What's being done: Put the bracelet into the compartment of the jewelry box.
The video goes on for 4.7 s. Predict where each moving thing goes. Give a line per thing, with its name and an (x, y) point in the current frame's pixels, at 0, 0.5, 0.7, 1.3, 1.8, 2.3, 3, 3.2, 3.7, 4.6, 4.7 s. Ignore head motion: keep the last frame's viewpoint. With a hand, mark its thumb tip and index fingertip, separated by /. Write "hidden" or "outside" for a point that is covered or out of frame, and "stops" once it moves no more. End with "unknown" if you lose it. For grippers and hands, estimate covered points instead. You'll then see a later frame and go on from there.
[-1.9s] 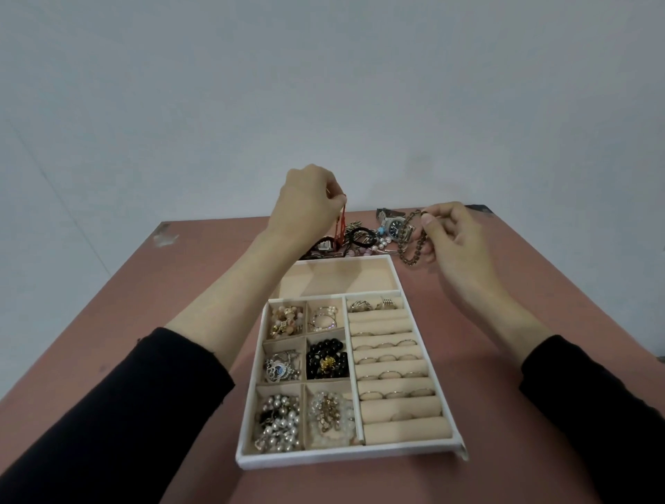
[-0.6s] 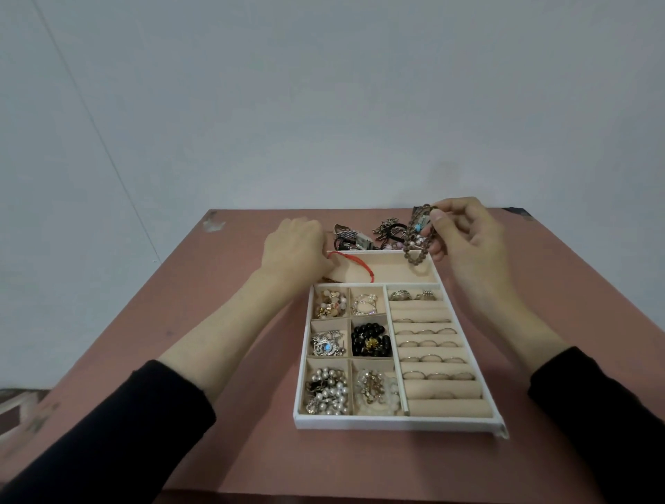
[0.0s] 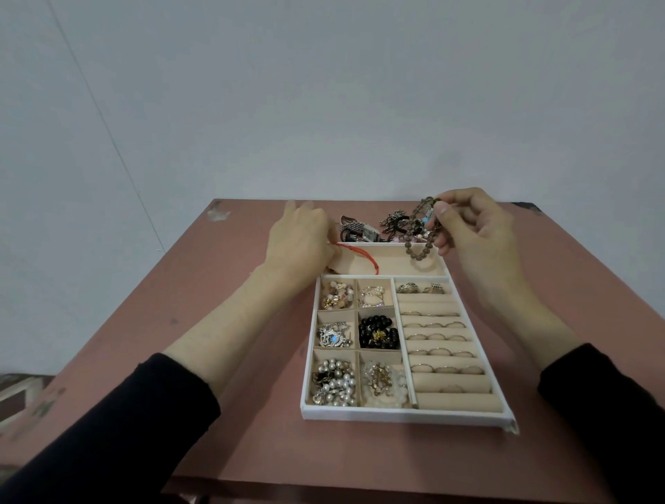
brown bead bracelet: (422, 229) (405, 236) (375, 261) (347, 289) (377, 277) (361, 290) (366, 291) (364, 291) (373, 292) stops
left hand: (335, 240)/(331, 231) (330, 228)/(336, 231) (316, 225)/(323, 219) (313, 233)/(321, 221) (313, 233)/(325, 222) (317, 236)/(329, 225) (318, 235)/(329, 224) (334, 243)/(341, 246) (375, 274)/(364, 275) (361, 268)/(382, 265) (354, 261)/(374, 261)
right hand: (439, 203)/(434, 200) (419, 212)/(411, 209) (394, 233)/(386, 228) (363, 262)/(361, 255) (385, 256)/(382, 257) (377, 286)/(355, 295) (374, 280)/(370, 281) (374, 292)/(380, 301) (408, 239)/(402, 244) (383, 289)/(383, 292) (378, 300)/(380, 302)

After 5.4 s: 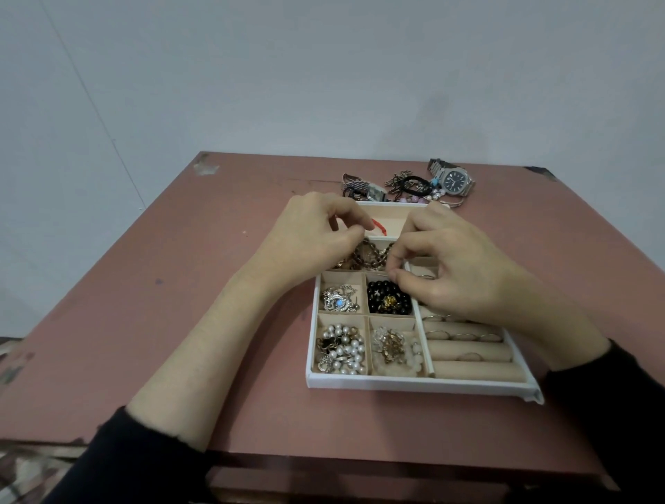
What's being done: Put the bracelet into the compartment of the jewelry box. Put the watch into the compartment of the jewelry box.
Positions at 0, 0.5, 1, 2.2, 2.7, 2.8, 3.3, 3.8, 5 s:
brown bead bracelet: (372, 255) (379, 257) (387, 257) (380, 257) (386, 257) (390, 260) (383, 257) stops
left hand: (362, 226)/(381, 228) (364, 259)/(384, 249) (390, 253)/(391, 241) (365, 262)/(373, 262) (387, 242)/(398, 231) (393, 243)/(401, 241) (403, 259)/(405, 253) (379, 245)/(397, 246) (353, 192)/(369, 189)
right hand: (387, 268)/(387, 276) (409, 235)/(397, 230) (411, 226)/(399, 222) (417, 229)/(400, 228) (417, 225)/(399, 222) (420, 223)/(404, 219) (423, 222)/(406, 218) (422, 224)/(405, 219) (385, 244)/(371, 244)

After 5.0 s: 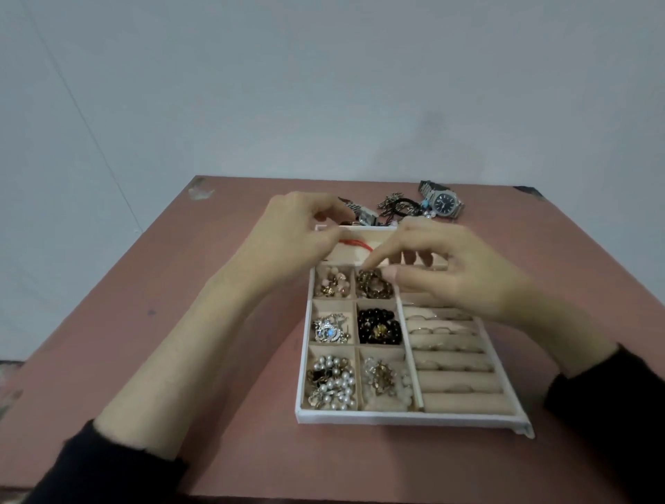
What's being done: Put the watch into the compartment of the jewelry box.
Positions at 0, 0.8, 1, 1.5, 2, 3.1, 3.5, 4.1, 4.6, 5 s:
black braided cord bracelet: (406, 208) (403, 207) (403, 206) (417, 144) (410, 153) (382, 181) (344, 240) (345, 253) stops
black bead bracelet: hidden (346, 216) (346, 216) (346, 216) (345, 215) (319, 169) (299, 174) (327, 192) (356, 242) (354, 249)
left hand: (344, 220)/(359, 216) (327, 185)/(343, 184) (329, 186)/(345, 185) (335, 199)/(341, 198) (347, 208)/(338, 212) (310, 139)/(307, 139) (286, 148)/(286, 150) (321, 166)/(319, 168) (359, 221)/(356, 224) (353, 229)/(351, 224)
right hand: (375, 274)/(361, 274) (404, 204)/(404, 204) (404, 211)/(405, 216) (431, 155)/(426, 159) (421, 165)/(418, 171) (401, 191)/(401, 194) (365, 247)/(360, 242) (392, 229)/(355, 236) (404, 207)/(374, 211) (406, 204)/(378, 208)

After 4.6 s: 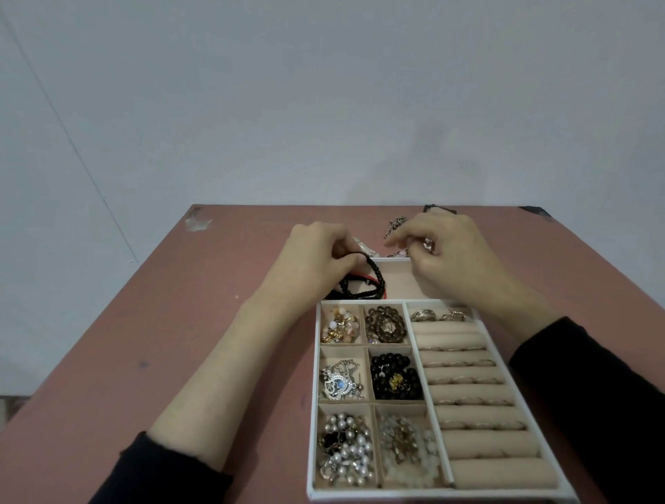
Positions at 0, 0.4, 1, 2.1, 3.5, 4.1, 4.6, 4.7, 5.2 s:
black bead bracelet: (363, 276) (361, 283) (351, 284) stops
pink bead bracelet: hidden hidden (415, 251) (434, 222) (516, 208) (473, 215) (428, 231) (427, 231) (417, 236)
silver bangle with blue charms: (445, 237) (445, 237) (445, 237) (445, 237) (468, 212) (383, 223) (359, 271) (359, 271) (355, 279)
left hand: (366, 255)/(362, 258) (359, 263)/(357, 257) (363, 246)/(354, 250) (354, 237)/(351, 241) (442, 179)/(443, 183) (350, 210)/(353, 216) (340, 246)/(345, 255) (336, 246)/(341, 251) (332, 264)/(325, 268)
right hand: (412, 239)/(381, 243) (415, 236)/(385, 240) (424, 235)/(415, 238) (442, 193)/(444, 194) (527, 186)/(532, 161) (483, 184)/(481, 161) (430, 196)/(424, 177) (429, 195)/(425, 176) (419, 198)/(414, 180)

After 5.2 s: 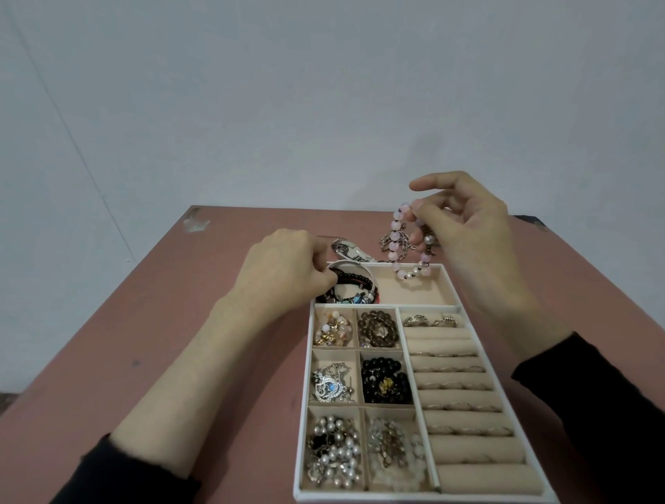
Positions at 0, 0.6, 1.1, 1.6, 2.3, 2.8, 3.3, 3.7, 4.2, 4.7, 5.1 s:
pink bead bracelet: (410, 242) (350, 257) (360, 277) (361, 278) (352, 281) (352, 287) stops
silver link chain: (389, 243) (389, 243) (389, 243) (389, 243) (389, 243) (389, 243) (401, 249) (402, 249) (411, 199) (454, 152) (439, 89)
left hand: (327, 267)/(320, 271) (315, 262)/(342, 253) (340, 252)/(352, 240) (337, 255)/(346, 253) (295, 233)/(316, 223) (300, 238)/(319, 229) (303, 241)/(320, 232) (302, 242)/(320, 233) (378, 211)/(377, 195) (428, 211)/(425, 212) outside
right hand: (413, 205)/(409, 187) (358, 230)/(353, 210) (381, 265)/(375, 257) (381, 264)/(368, 257) (373, 263)/(357, 253) (400, 227)/(382, 226) (387, 237)/(380, 232) (394, 238)/(389, 236) (415, 152)/(420, 151) (510, 39)/(517, 35) (472, 145)/(475, 143)

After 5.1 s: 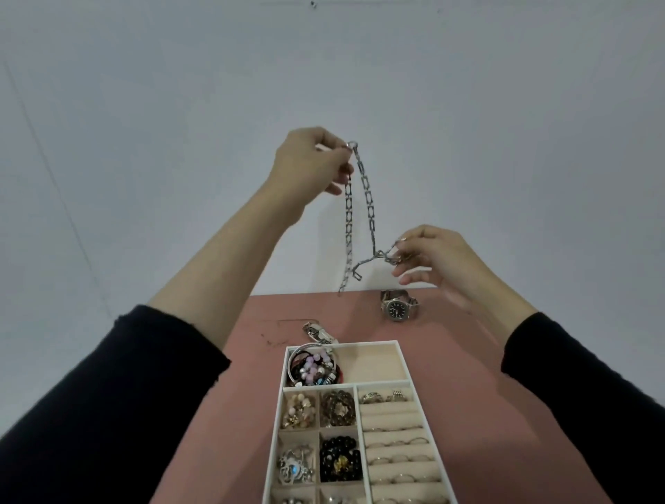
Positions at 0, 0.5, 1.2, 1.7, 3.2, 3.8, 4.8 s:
silver link chain: (361, 216) (355, 237) (354, 324) (355, 370) stops
silver rectangular watch: (320, 334) (320, 334) (320, 334) hidden (353, 291) (363, 319) (359, 329)
left hand: (343, 153)/(346, 154) (350, 130)/(357, 132) (343, 243)/(350, 246) (350, 327)/(347, 328) (346, 256)/(344, 260) (357, 325)/(357, 316) (344, 315)/(343, 295)
right hand: (398, 247)/(399, 247) (377, 317)/(360, 301) (418, 339)/(406, 325) (414, 342)/(401, 329) (349, 295)/(347, 289) (379, 284)/(376, 301) (368, 306)/(365, 323)

